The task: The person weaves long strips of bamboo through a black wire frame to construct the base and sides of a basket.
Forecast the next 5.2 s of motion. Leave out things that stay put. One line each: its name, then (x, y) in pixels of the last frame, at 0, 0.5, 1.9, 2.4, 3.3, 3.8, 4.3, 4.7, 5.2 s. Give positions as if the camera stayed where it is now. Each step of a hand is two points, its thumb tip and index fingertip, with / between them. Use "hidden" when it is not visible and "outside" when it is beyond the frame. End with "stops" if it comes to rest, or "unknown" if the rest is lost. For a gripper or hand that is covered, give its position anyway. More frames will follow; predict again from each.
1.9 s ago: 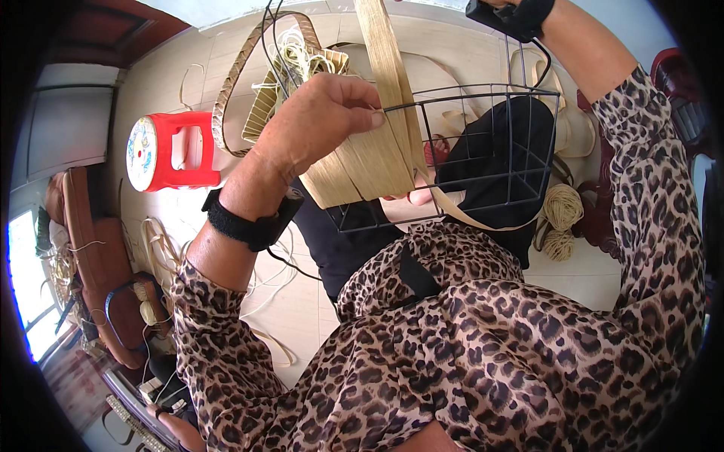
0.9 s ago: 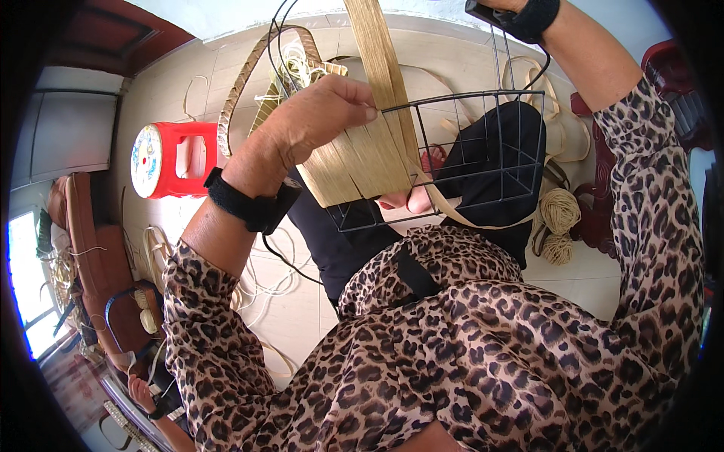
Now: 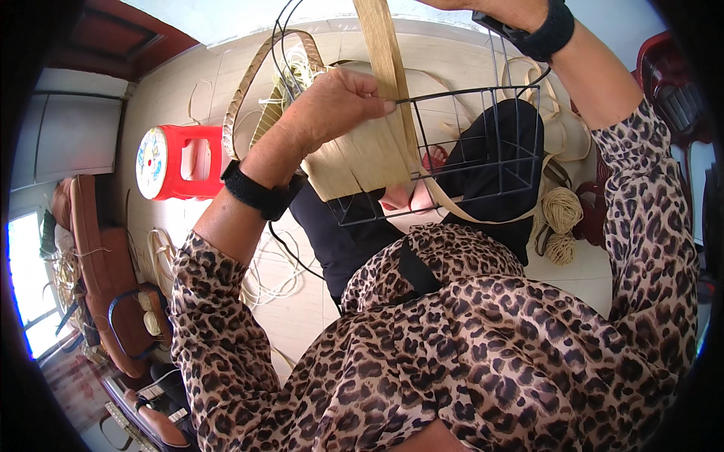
black wire basket frame, partly woven: (424, 145) (428, 141) (422, 142) (393, 151) (430, 177) (450, 169) (438, 164) (429, 150) (435, 157)
long flat bamboo strip: (382, 51) (387, 41) (373, 53) (313, 79) (393, 89) (462, 74) (441, 82) (405, 64) (412, 75)
left hand: (402, 98)/(395, 104) (409, 96)/(403, 95) (400, 94)/(397, 91) (363, 115)/(347, 131) (410, 155)/(408, 150) (443, 162)/(438, 151) (424, 160)/(416, 162) (408, 118)/(407, 111) (421, 130)/(420, 122)
right hand: outside outside (409, 29)/(386, 4) (550, 33)/(538, 21) (415, 152)/(416, 146) (378, 117)/(386, 129) outside unknown

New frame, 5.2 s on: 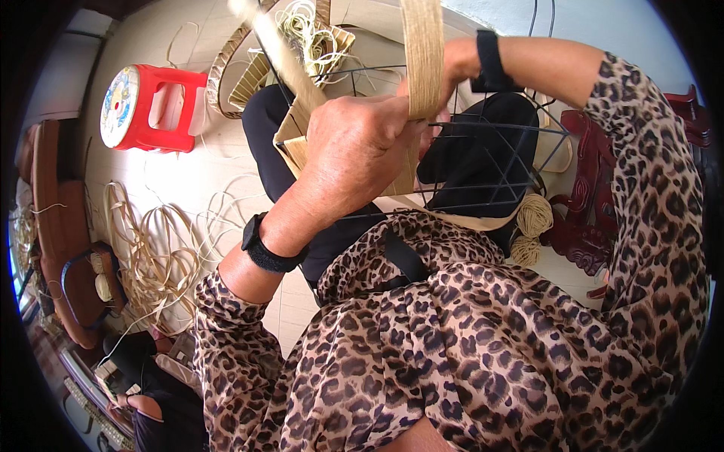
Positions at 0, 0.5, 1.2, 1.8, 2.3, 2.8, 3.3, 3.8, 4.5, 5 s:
black wire basket frame, partly woven: (428, 147) (428, 150) (437, 139) (456, 138) (451, 139) (442, 142) (412, 140) (414, 140) (411, 132) (414, 133)
long flat bamboo strip: (423, 56) (426, 57) (388, 18) (601, 65) (364, 54) (636, 180) (334, 65) (608, 85) (359, 43) (471, 20)
left hand: (418, 115)/(419, 107) (429, 118)/(424, 109) (444, 150)/(445, 143) (461, 151)/(458, 147) (469, 167)/(472, 151) (454, 157)/(453, 149) (427, 158)/(424, 147) (427, 146)/(427, 138) (419, 135)/(425, 126) (431, 140)/(424, 137)
right hand: (418, 123)/(418, 122) (391, 173)/(397, 172) (198, 30)/(215, 41) (235, 62)/(255, 45) (272, 55)/(297, 50) (299, 65)/(309, 56) (268, 69)/(285, 61) (229, 80)/(248, 69) (134, 65)/(158, 51) (329, 92)/(331, 88)

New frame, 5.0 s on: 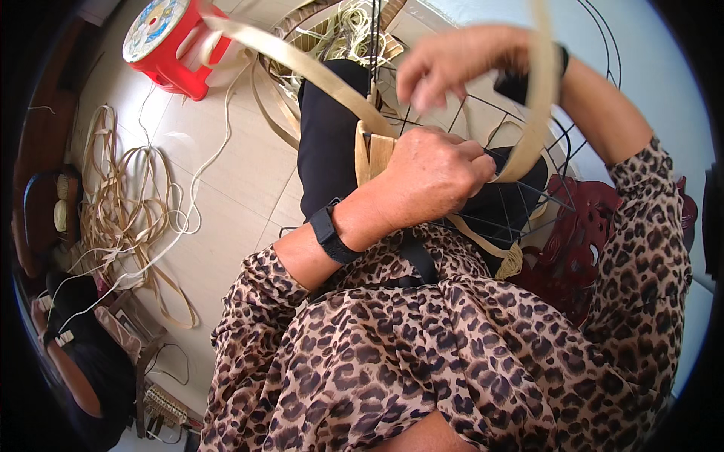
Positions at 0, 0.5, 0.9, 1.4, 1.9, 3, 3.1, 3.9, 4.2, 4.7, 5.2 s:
long flat bamboo strip: (541, 102) (471, 99) (598, 214) (458, 103) (595, 186) (558, 138) (596, 177) (479, 98) (579, 149) (469, 94) (475, 97)
left hand: (474, 168)/(471, 164) (471, 170)/(476, 163) (473, 163)/(475, 164) (474, 173)/(480, 168) (472, 166)/(471, 165) (473, 168)/(478, 164) (475, 166)/(475, 165) (481, 170)/(491, 166) (474, 165)/(474, 164) (473, 174)/(481, 168) (471, 169)/(474, 163)
right hand: (416, 99)/(409, 92) (356, 28)/(357, 32) outside (431, 121)/(435, 127) outside unknown

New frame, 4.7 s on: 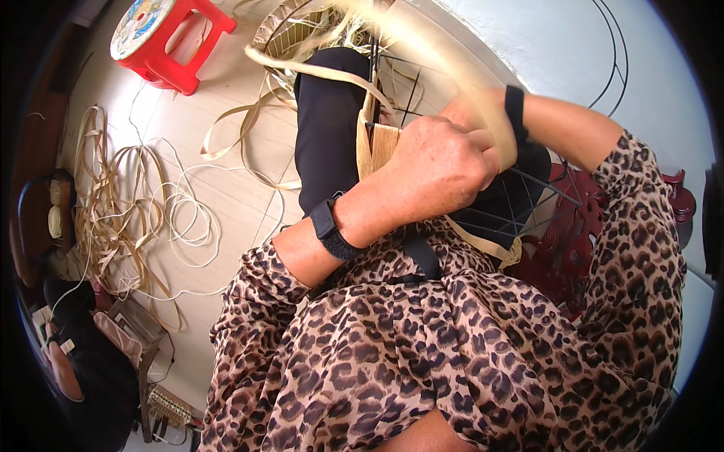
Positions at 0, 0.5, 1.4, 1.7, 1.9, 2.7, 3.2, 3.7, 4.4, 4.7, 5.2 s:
black wire basket frame, partly woven: (469, 153) (462, 146) (465, 151) (454, 147) (450, 145) (421, 152) (421, 147) (423, 142) (412, 162) (408, 158) (418, 145)
long flat bamboo strip: (464, 73) (471, 68) (454, 73) (496, 79) (588, 129) (435, 53) (466, 68) (439, 68) (317, 152) (314, 133) (320, 136)
left hand: (473, 159)/(482, 151) (471, 152)/(473, 146) (469, 158)/(476, 152) (463, 148)/(466, 144) (460, 142)/(456, 143) (426, 123)/(411, 119) (416, 113)/(413, 106) (416, 97)/(431, 88) (397, 129)/(414, 120) (407, 122)/(406, 115) (433, 83)/(413, 77)
right hand: (449, 151)/(433, 151) outside (400, 104)/(413, 105) outside outside (442, 106)/(419, 86) (480, 140)/(467, 122) (463, 140)/(476, 147) (389, 206)/(390, 207) (389, 202)/(390, 204) (391, 199)/(394, 199)

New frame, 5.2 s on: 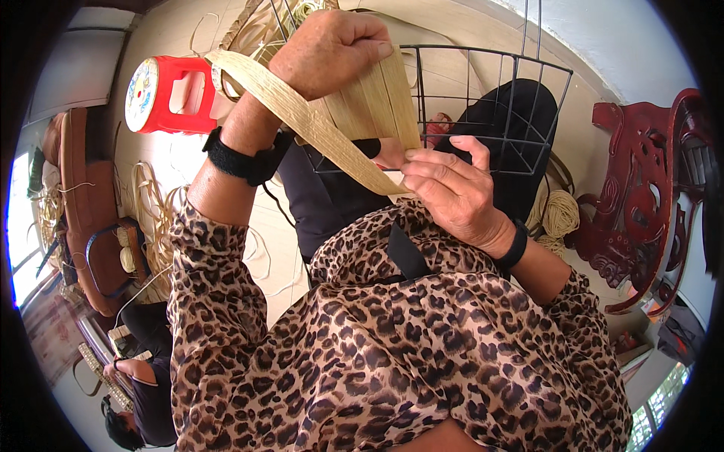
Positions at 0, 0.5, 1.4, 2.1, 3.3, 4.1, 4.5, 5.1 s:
black wire basket frame, partly woven: (421, 104) (419, 103) (416, 107) (407, 108) (426, 110) (424, 115) (413, 115) (414, 116)
long flat bamboo strip: (311, 127) (294, 130) (306, 150) (313, 154) (366, 102) (347, 148) (327, 163) (326, 171)
left hand: (400, 34)/(383, 38) (382, 35)/(385, 35) (398, 142)/(401, 143) (392, 141)/(391, 151) (396, 126)/(416, 145) (399, 130)/(402, 159) (390, 136)/(396, 159) (412, 146)/(417, 160)
right hand: (416, 174)/(420, 172) (408, 169)/(412, 171) (415, 175)/(410, 173) (407, 176)/(402, 175) (438, 176)/(437, 169) (435, 186)/(435, 182) (418, 184)/(421, 182) (423, 186)/(421, 188)

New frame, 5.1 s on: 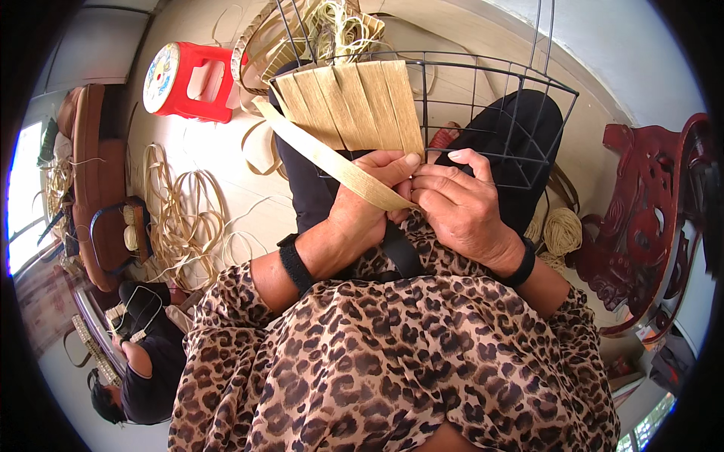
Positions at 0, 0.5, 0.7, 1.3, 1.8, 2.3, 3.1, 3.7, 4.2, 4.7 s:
black wire basket frame, partly woven: (424, 115) (423, 116) (418, 115) (422, 113) (430, 117) (437, 125) (443, 137) (448, 140) (442, 127) (436, 122)
long flat bamboo strip: (334, 164) (344, 155) (335, 164) (330, 164) (340, 161) (351, 166) (352, 178) (353, 256) (375, 113) (387, 92)
left hand: (420, 145)/(425, 159) (391, 130)/(401, 149) (389, 129)/(395, 162) (416, 141)/(419, 162) (429, 146)/(428, 167) (439, 157)/(439, 180) (448, 169)/(444, 184) (430, 223)/(435, 190) (430, 77)/(427, 65) (423, 77)/(420, 63)
right hand: (429, 186)/(427, 187) (431, 185)/(430, 185) (427, 186)/(423, 184) (427, 187)/(425, 186) (462, 161)/(471, 161) (467, 108)/(450, 98) (461, 171)/(446, 169) (472, 167)/(459, 162) (460, 116)/(459, 109) (431, 57)/(433, 49)

